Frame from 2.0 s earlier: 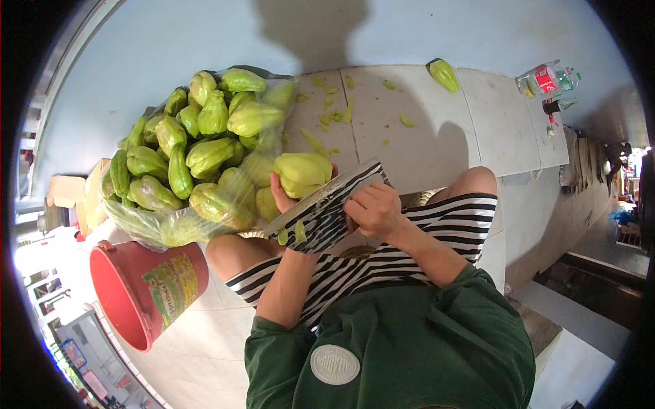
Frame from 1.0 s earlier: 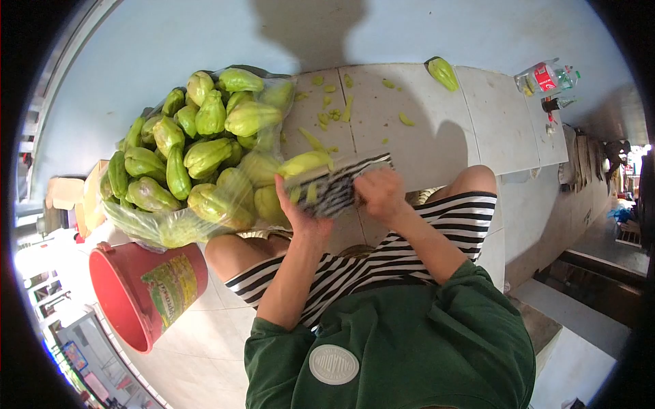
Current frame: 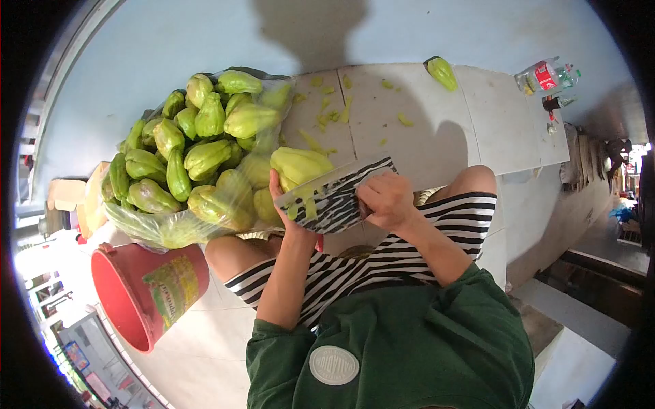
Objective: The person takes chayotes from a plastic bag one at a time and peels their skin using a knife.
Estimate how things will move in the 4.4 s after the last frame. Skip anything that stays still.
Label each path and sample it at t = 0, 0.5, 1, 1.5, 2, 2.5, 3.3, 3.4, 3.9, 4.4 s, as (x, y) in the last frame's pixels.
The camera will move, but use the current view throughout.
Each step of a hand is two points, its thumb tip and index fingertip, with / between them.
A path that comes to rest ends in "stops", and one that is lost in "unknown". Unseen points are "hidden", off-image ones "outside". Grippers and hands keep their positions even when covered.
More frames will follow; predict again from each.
large pale green chayote: (301, 170) (305, 169) (300, 178) (312, 175) (312, 175) (315, 175) (317, 176) (320, 188) (317, 180) (309, 182)
shiny steel cleaver: (334, 198) (336, 204) (353, 173) (331, 220) (336, 215) (335, 218) (341, 208) (348, 180) (344, 192) (374, 121)
left hand: (271, 172)/(297, 157) (272, 169)/(300, 155) (266, 171)/(291, 153) (283, 171)/(306, 158) (282, 172)/(304, 159) (290, 173)/(312, 158) (295, 179)/(322, 163) (295, 181)/(318, 165) (291, 183)/(314, 166) (272, 175)/(313, 148)
right hand: (363, 206)/(366, 197) (365, 209)/(370, 203) (374, 190)/(380, 180) (362, 228)/(369, 221) (370, 221)/(379, 212) (369, 225)/(380, 216) (370, 211)/(377, 201) (372, 202)/(383, 194) (373, 197)/(378, 190) (375, 156)/(387, 162)

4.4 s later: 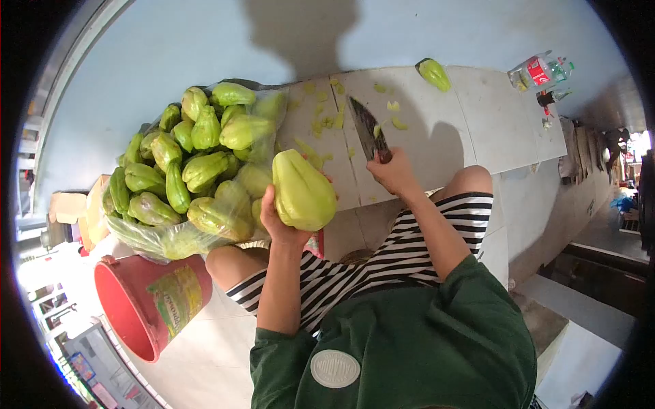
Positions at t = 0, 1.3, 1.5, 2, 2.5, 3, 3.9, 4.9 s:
large pale green chayote: (303, 191) (298, 184) (301, 184) (298, 184) (301, 185) (300, 189) (314, 199) (305, 195)
shiny steel cleaver: (366, 127) (336, 197) (328, 219) (329, 212) (335, 213) (341, 208) (344, 176) (343, 191)
left hand: (266, 186)/(306, 157) (268, 184)/(300, 166) (270, 183)/(306, 163) (267, 184)/(298, 164) (274, 185)/(302, 163) (275, 190)/(298, 166) (287, 194)/(308, 172) (281, 196)/(299, 168)
right hand: (369, 162)/(381, 167) (361, 205)/(367, 196) (354, 223)/(360, 217) (358, 218)/(363, 211) (363, 219)/(367, 210) (364, 217)/(369, 208) (366, 195)/(375, 185) (370, 210)/(375, 198)

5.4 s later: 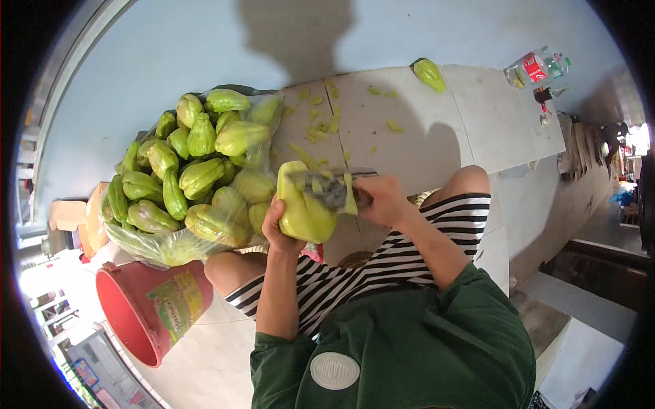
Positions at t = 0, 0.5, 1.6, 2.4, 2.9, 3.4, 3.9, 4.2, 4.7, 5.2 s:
large pale green chayote: (305, 204) (290, 186) (292, 191) (291, 195) (301, 198) (303, 198) (288, 185) (295, 186) (290, 192) (288, 190)
shiny steel cleaver: (333, 190) (337, 198) (339, 196) (338, 193) (327, 200) (331, 151) (324, 208) (325, 212) (334, 191) (334, 193)
left hand: (278, 203)/(297, 176) (258, 183)/(284, 163) (265, 187)/(287, 167) (271, 193)/(292, 169) (277, 201)/(298, 175) (278, 202)/(304, 167) (260, 187)/(288, 164) (277, 187)/(297, 171) (275, 192)/(284, 172) (263, 185)/(283, 169)
right hand: (355, 203)/(357, 193) (356, 207)/(362, 196) (359, 209)/(366, 199) (365, 213)/(368, 199) (355, 213)/(355, 200) (355, 183)/(362, 176) (351, 215)/(356, 204) (354, 219)/(359, 211) (355, 200)/(363, 192) (353, 204)/(363, 195)

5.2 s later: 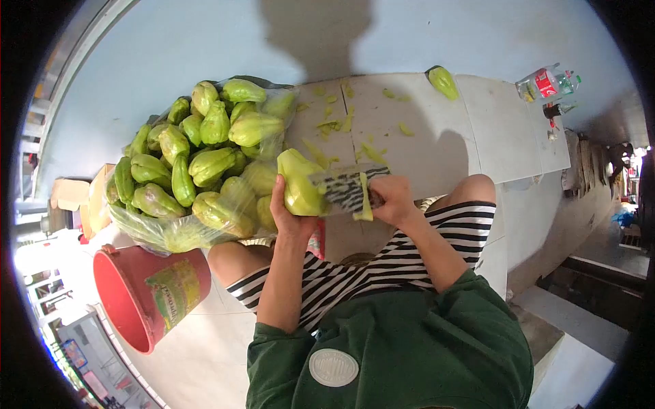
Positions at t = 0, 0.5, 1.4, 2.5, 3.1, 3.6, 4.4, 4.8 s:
large pale green chayote: (301, 184) (310, 180) (309, 185) (310, 190) (316, 199) (314, 195) (327, 202) (311, 187)
shiny steel cleaver: (346, 190) (332, 212) (339, 202) (345, 197) (349, 187) (343, 190) (368, 136) (357, 146)
left hand: (277, 177)/(297, 163) (284, 177)/(310, 162) (290, 181)/(310, 168) (291, 186)/(308, 167) (299, 191)/(321, 170) (296, 189)/(316, 168) (306, 192)/(330, 171) (277, 173)/(306, 156)
right hand: (363, 203)/(374, 194) (357, 218)/(364, 212) (362, 215)/(366, 201) (372, 213)/(377, 202) (371, 204)/(377, 191) (367, 208)/(378, 196) (380, 154)/(389, 153) (375, 172)/(385, 170)

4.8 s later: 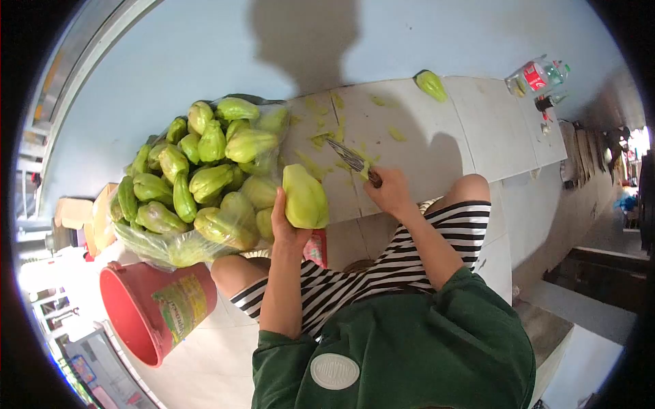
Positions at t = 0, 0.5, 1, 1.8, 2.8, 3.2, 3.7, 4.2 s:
shiny steel cleaver: (348, 156) (330, 220) (331, 211) (326, 214) (334, 165) (326, 219) (329, 210) (329, 213)
left hand: (271, 187)/(299, 169) (284, 186)/(311, 174) (279, 188)/(305, 174) (276, 192)/(301, 176) (271, 194)/(301, 171) (280, 189)/(304, 176) (277, 192)/(299, 179) (276, 191)/(296, 177)
right hand: (367, 180)/(377, 178) (354, 225)/(359, 218) (355, 219)/(358, 208) (345, 225)/(356, 214) (350, 201)/(357, 196) (354, 227)/(358, 219) (354, 220)/(360, 213) (355, 219)/(358, 213)

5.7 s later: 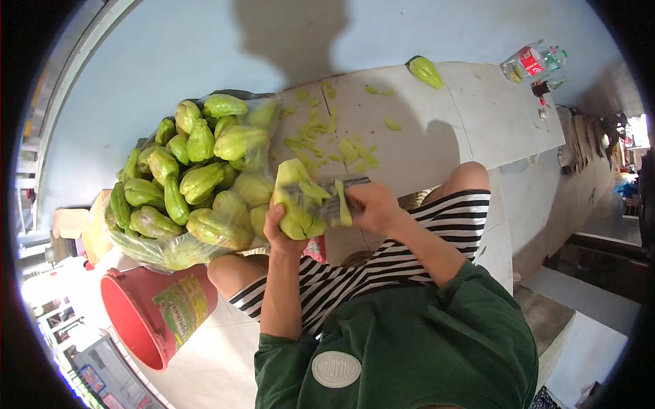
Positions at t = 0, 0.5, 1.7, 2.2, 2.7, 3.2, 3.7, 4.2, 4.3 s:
large pale green chayote: (299, 201) (303, 201) (290, 189) (284, 190) (294, 189) (301, 198) (304, 203) (289, 201) (284, 200)
shiny steel cleaver: (327, 198) (329, 179) (317, 217) (327, 205) (324, 212) (329, 194) (324, 195) (334, 166) (332, 192)
left hand: (270, 207)/(295, 172) (280, 203)/(303, 176) (263, 190)/(298, 170) (259, 192)/(281, 169) (280, 196)/(290, 169) (290, 204)/(298, 170) (289, 207)/(299, 170) (258, 207)/(283, 159) (256, 200)/(279, 162)
right hand: (345, 216)/(354, 205) (347, 195)/(353, 183) (345, 218)/(349, 215) (352, 215)/(359, 206) (353, 220)/(358, 208) (350, 212)/(358, 199) (350, 203)/(355, 192) (355, 193)/(363, 183) (355, 205)/(363, 193)

